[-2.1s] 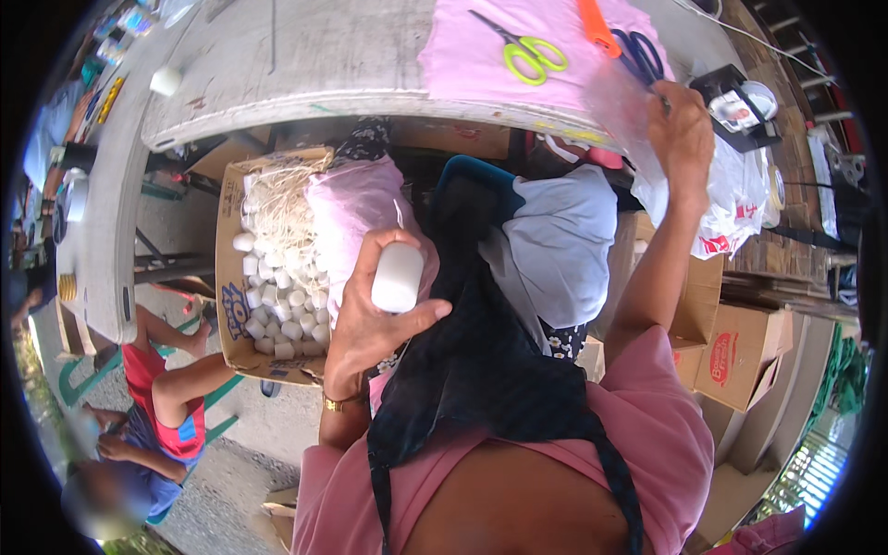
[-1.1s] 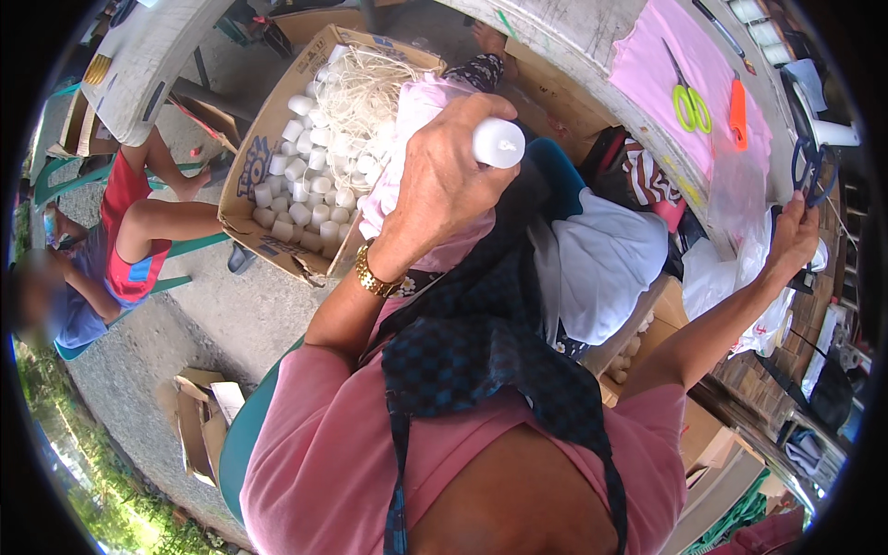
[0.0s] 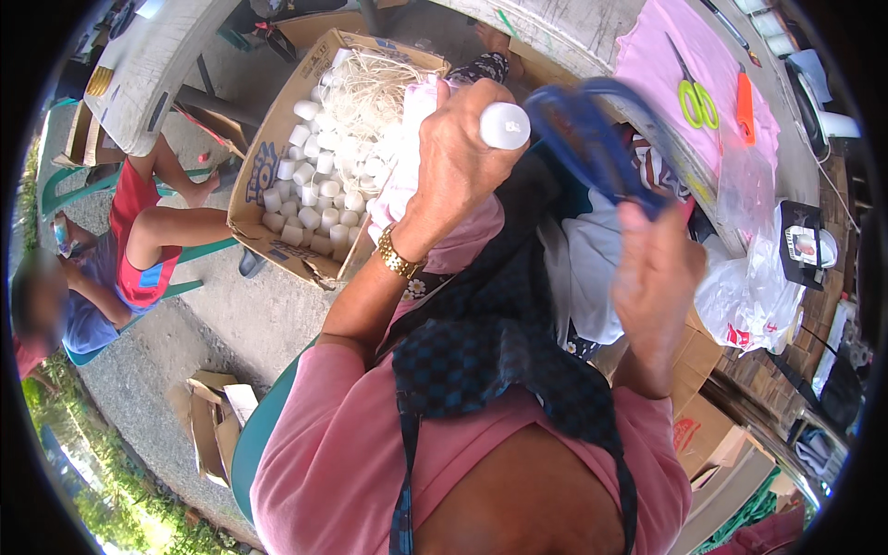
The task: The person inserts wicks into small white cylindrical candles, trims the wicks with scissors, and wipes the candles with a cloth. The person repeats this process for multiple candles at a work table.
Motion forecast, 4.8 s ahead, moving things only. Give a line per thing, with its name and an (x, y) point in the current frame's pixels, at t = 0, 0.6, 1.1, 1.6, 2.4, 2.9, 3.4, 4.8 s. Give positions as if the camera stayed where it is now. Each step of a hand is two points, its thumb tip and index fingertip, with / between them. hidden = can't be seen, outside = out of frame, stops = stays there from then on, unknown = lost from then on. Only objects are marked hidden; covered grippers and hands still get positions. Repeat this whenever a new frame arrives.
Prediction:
white cylindrical candle: (505, 126) (500, 123) (526, 147) (531, 155) (513, 36) (522, 37) (511, 33) (522, 143)
blue-handled scissors: (624, 173) (584, 175) (766, 169) (764, 182) stops
orange utility knife: (745, 105) (745, 105) (745, 105) (745, 105) (744, 96) (761, 95) (584, 61) (747, 71)
white wick string: hidden hidden hidden (567, 263) (615, 12) (611, 11) (616, 13) (647, 29)
left hand: (520, 126)/(507, 105) (524, 124)/(512, 106) (551, 169)/(534, 124) (577, 195)/(568, 144) (531, 43)/(528, 8) (537, 47)/(533, 9) (524, 41)/(525, 5) (545, 126)/(532, 100)
right hand: (620, 206)/(639, 194) (591, 206)/(599, 203) (764, 189)/(772, 199) (573, 202)/(559, 193) (747, 101)/(755, 109) (763, 87)/(769, 68) (586, 100)/(598, 29) (746, 86)/(751, 54)

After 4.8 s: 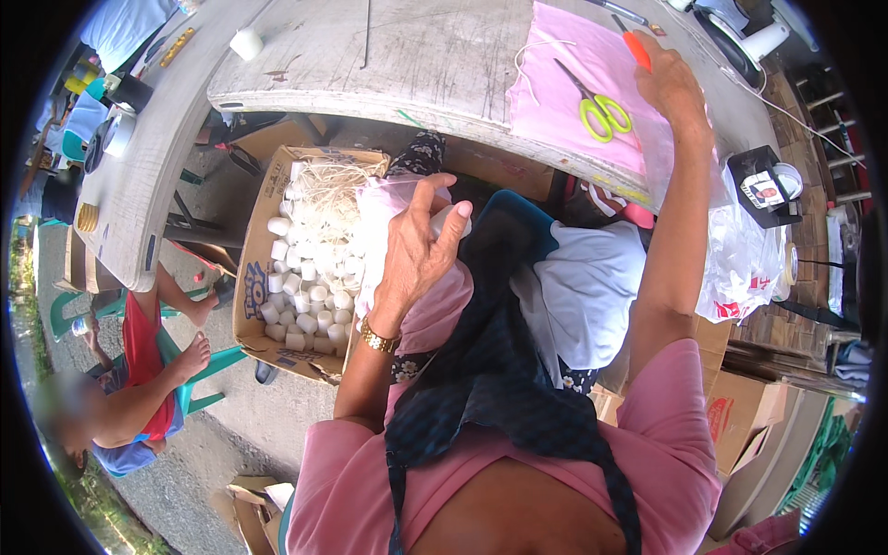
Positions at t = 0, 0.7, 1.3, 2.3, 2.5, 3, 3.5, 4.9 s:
white cylindrical candle: (450, 222) (649, 306) hidden hidden hidden hidden hidden hidden
orange utility knife: (637, 49) (635, 78) stops
white wick string: (522, 67) (532, 121) (539, 168) (492, 271) (493, 275) (463, 261) (448, 277) (455, 282)
left hand: (462, 200)/(447, 179) (509, 101)/(480, 82) (524, 177)/(515, 171) (476, 271)/(463, 279) (476, 269)/(448, 290) (455, 252)/(442, 279) (315, 242)/(315, 244) (339, 331)/(327, 320)
right hand: (641, 64)/(635, 28) (628, 315)/(644, 285) (561, 219)/(544, 200) (504, 278)/(498, 287) (505, 281)/(498, 279) (469, 265)/(467, 260) (460, 279)/(463, 276) (464, 280)/(464, 278)

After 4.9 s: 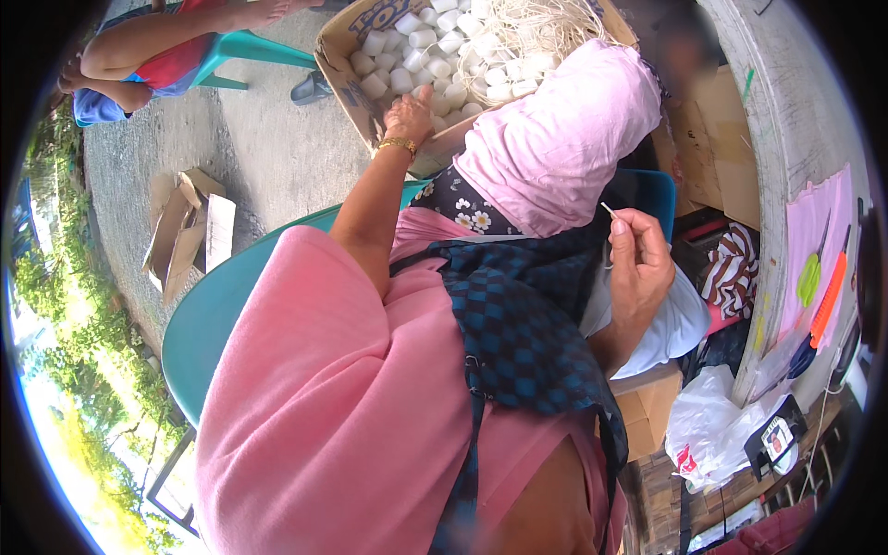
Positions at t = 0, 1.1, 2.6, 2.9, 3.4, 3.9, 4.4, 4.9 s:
white cylindrical candle: hidden (690, 217) hidden (628, 225) (643, 228) (634, 240) (625, 252) (616, 264)
white wick string: (609, 211) (702, 255) (670, 245) (621, 349) (646, 300) (665, 219) (669, 250) (685, 262)
left hand: (424, 115)/(424, 96) (687, 181)/(703, 202) (642, 231)/(704, 218) (656, 241)/(682, 238) (670, 262)/(696, 244) (648, 172)/(639, 162) (653, 243)/(658, 234) (674, 265)/(684, 263)
right hand: (618, 221)/(617, 219) (697, 257)/(717, 264) (667, 244)/(679, 246) (679, 250)/(674, 248) (695, 244)/(685, 233) (674, 264)/(672, 257) (678, 262)/(684, 263) (667, 258)/(665, 266)

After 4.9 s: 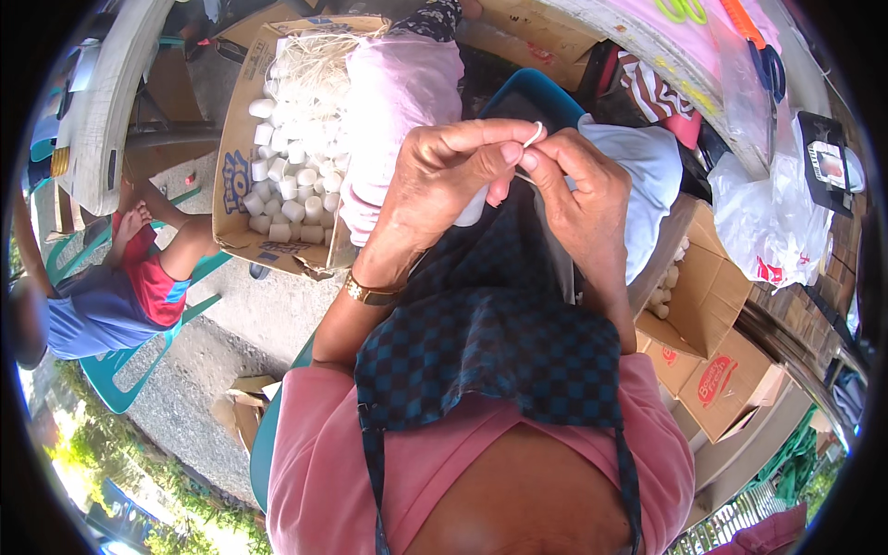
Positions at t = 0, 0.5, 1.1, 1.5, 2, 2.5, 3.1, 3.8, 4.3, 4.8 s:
white wick string: (536, 133) (529, 126) (529, 137) (512, 118) (511, 122) (510, 126) (521, 125) (543, 149) stops
left hand: (518, 151)/(533, 136) (521, 150)/(517, 139) (522, 152)/(520, 147) (518, 144)/(512, 137) (508, 149)/(501, 145) (496, 129)/(488, 124) (511, 135)/(510, 131) (529, 176)/(535, 141) (499, 169)/(522, 153) (505, 158)/(508, 152)
right hand: (518, 149)/(532, 154) (533, 144)/(539, 130) (530, 122)/(533, 123) (528, 138)/(529, 115) (523, 143)/(519, 131) (527, 134)/(532, 129) (528, 128)/(534, 127) (564, 139)/(566, 130) (554, 158)/(560, 119) (564, 141)/(571, 126)

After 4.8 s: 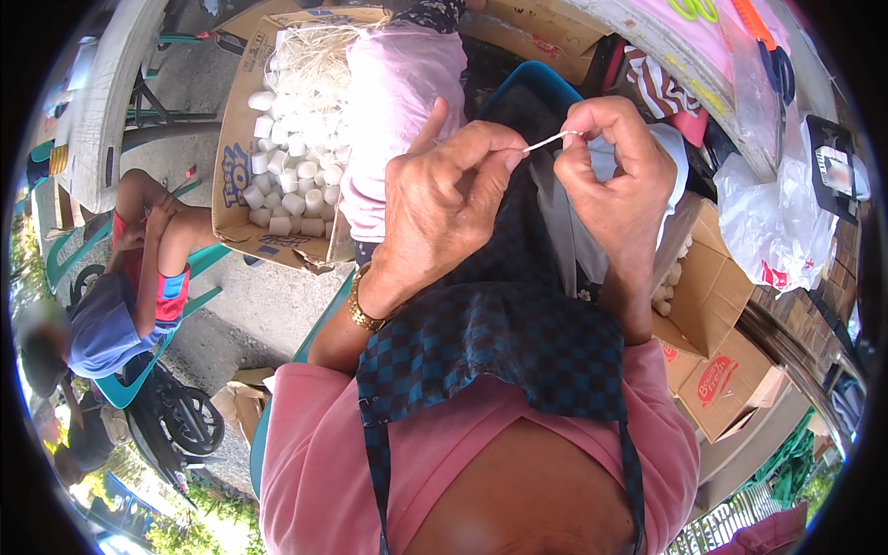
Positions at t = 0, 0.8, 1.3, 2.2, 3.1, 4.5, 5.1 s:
white wick string: (545, 142) (519, 136) (522, 134) (530, 129) (511, 120) (501, 125) (502, 121)
left hand: (510, 155)/(513, 148) (476, 139)/(472, 137) (498, 135)/(481, 145) (395, 61)/(421, 42) (406, 70)/(413, 32) (339, 71)/(419, 37) (371, 62)/(414, 41)
right hand: (571, 138)/(578, 123) (598, 129)/(583, 104) (515, 129)/(513, 117) (507, 129)/(516, 114) (490, 107)/(497, 100) (478, 112)/(487, 105) (473, 108)/(482, 103)

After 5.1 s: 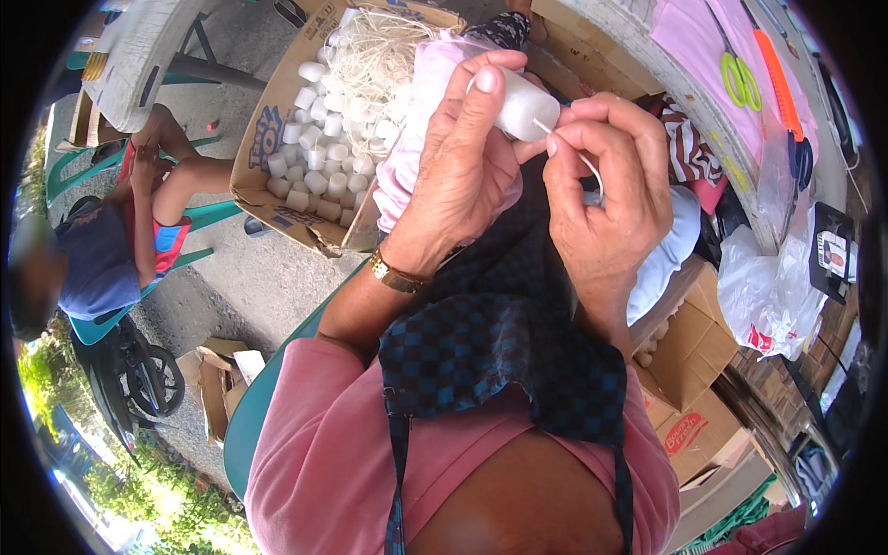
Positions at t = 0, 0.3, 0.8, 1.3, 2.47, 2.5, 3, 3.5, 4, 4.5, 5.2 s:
white cylindrical candle: (519, 105) (516, 106) (503, 103) (496, 100) (546, 190) (547, 189) (573, 183) (569, 184) (595, 206) (592, 205) (614, 239)
white wick string: (579, 155) (582, 158) (546, 142) (538, 149) (583, 144) (582, 144) (622, 158) (610, 160) (635, 182) (625, 184) (662, 235)
light blue cloth: (666, 247) (666, 247) (666, 247) (666, 247) (666, 247) (666, 247) (666, 247) (647, 245) (693, 271) (642, 240) (662, 261)
left hand: (481, 66)/(516, 60) (493, 72)/(506, 55) (495, 76)/(494, 52) (500, 80)/(483, 44) (548, 122)/(579, 116) (548, 124)/(583, 123) (570, 190)/(590, 150) (571, 189)/(585, 153) (596, 214)/(614, 179) (600, 208)/(611, 181) (600, 228)/(640, 218)
right hand: (553, 136)/(570, 135) (556, 138)/(572, 137) (544, 159)/(548, 128) (533, 165)/(544, 139) (606, 114)/(592, 122) (611, 113)/(596, 121) (697, 239)/(694, 237) (646, 245)/(627, 235) (703, 324)/(704, 285) (623, 280)/(614, 270) (652, 296)/(652, 271)

